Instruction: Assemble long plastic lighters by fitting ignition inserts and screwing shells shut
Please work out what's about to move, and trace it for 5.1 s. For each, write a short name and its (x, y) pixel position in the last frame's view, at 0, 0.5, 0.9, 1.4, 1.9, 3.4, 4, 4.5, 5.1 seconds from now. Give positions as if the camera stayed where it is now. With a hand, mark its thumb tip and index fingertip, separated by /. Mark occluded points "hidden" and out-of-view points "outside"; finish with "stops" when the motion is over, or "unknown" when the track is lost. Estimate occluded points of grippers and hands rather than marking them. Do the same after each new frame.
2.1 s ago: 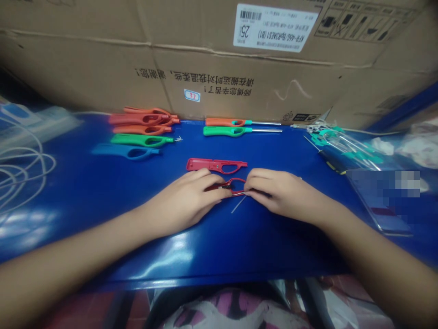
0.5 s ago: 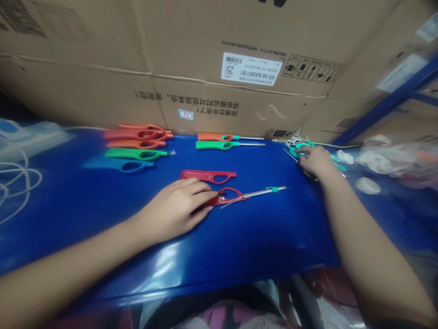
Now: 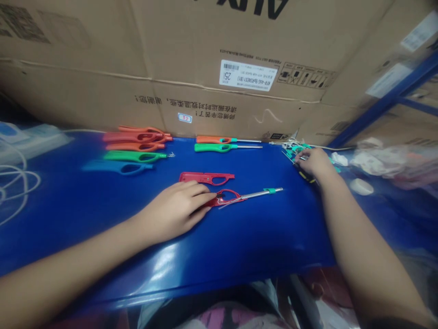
teal plastic trigger: hidden (263, 162) (242, 175) (233, 187) (228, 196) (223, 199) (223, 199) (223, 201) (227, 201)
left hand: (209, 207)/(218, 199) (209, 206)/(218, 201) (209, 206)/(218, 200) (211, 206)/(219, 200) (210, 208)/(220, 201) (208, 211)/(219, 199) (209, 209)/(220, 199) (209, 209)/(221, 199) (212, 209)/(228, 201)
right hand: (297, 161)/(295, 161) (262, 153)/(265, 158) (246, 180)/(248, 177) (240, 189)/(240, 191) (239, 196)/(237, 200) (235, 202)/(232, 205) stops

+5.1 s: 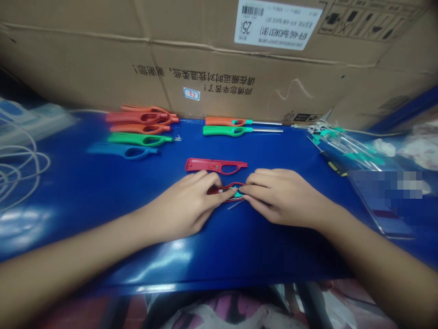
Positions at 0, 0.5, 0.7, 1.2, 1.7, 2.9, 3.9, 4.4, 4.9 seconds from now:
left hand: (219, 202)/(239, 194) (220, 201)/(230, 197) (219, 201)/(228, 201) (219, 202)/(229, 200) (219, 202)/(231, 198) (220, 200)/(231, 188) (219, 201)/(227, 192) stops
right hand: (247, 198)/(245, 198) (247, 203)/(243, 204) (250, 203)/(243, 204) (251, 201)/(246, 204) (253, 200)/(247, 204) (241, 192)/(243, 197) (334, 145)/(328, 140) (324, 146)/(319, 138) unknown

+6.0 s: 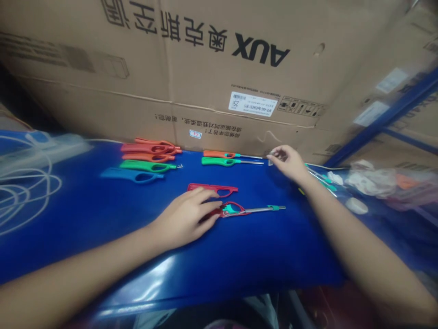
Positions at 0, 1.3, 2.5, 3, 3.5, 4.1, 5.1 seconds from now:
small silver ignition insert: (271, 156) (223, 199) (223, 205) stops
left hand: (217, 215)/(224, 206) (217, 208)/(226, 200) (218, 202)/(221, 212) (218, 202)/(221, 211) (218, 203)/(223, 208) (217, 203)/(222, 208) (220, 208)/(223, 211)
right hand: (267, 157)/(269, 156) (234, 219)/(230, 216) (232, 207)/(228, 210) (234, 208)/(228, 211) (234, 208)/(229, 212) stops

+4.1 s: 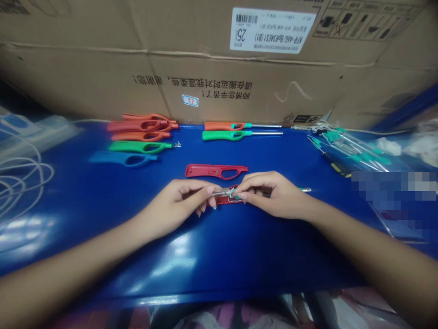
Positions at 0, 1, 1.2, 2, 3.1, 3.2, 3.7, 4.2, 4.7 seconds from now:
left hand: (216, 191)/(225, 194) (221, 196)/(226, 198) (221, 197)/(226, 201) (222, 198)/(224, 209) stops

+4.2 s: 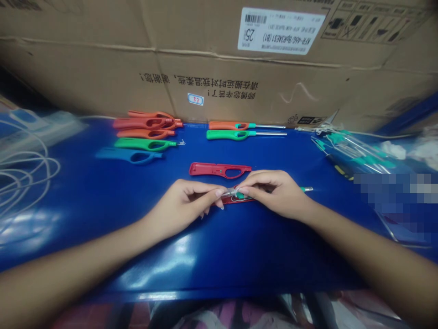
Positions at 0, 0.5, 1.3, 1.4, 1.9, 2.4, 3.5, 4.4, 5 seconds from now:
small silver ignition insert: (229, 192) (231, 193) (225, 200) (225, 200) (226, 199) (225, 199) (224, 200) stops
left hand: (224, 194)/(224, 207) (225, 195)/(227, 206) (220, 200)/(226, 204) (219, 201)/(225, 204) (218, 204)/(227, 201) (219, 204)/(226, 200) (221, 203)/(228, 201) stops
right hand: (240, 190)/(237, 192) (240, 191)/(240, 196) (242, 201)/(232, 197) (242, 203)/(232, 197) (243, 210)/(227, 197) (243, 216)/(225, 201) (234, 207)/(232, 202) (235, 198)/(230, 189) (235, 196)/(233, 192)

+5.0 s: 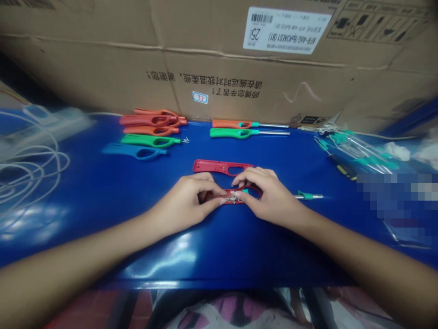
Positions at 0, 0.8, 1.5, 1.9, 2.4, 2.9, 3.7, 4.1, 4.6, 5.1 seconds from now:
left hand: (226, 199)/(230, 198) (227, 200)/(233, 196) (223, 199)/(227, 197) (217, 197)/(221, 196) (223, 204)/(236, 194) (221, 206)/(239, 195) (222, 205)/(241, 198) (221, 206)/(241, 198) (222, 205)/(240, 196) (221, 201)/(238, 194)
right hand: (237, 192)/(235, 188) (238, 193)/(235, 188) (254, 197)/(256, 198) (257, 196)/(252, 196) (255, 195)/(251, 199) (253, 192)/(252, 196) (258, 192)/(253, 196) (261, 189)/(256, 190) (261, 191)/(262, 196) (262, 191)/(264, 196)

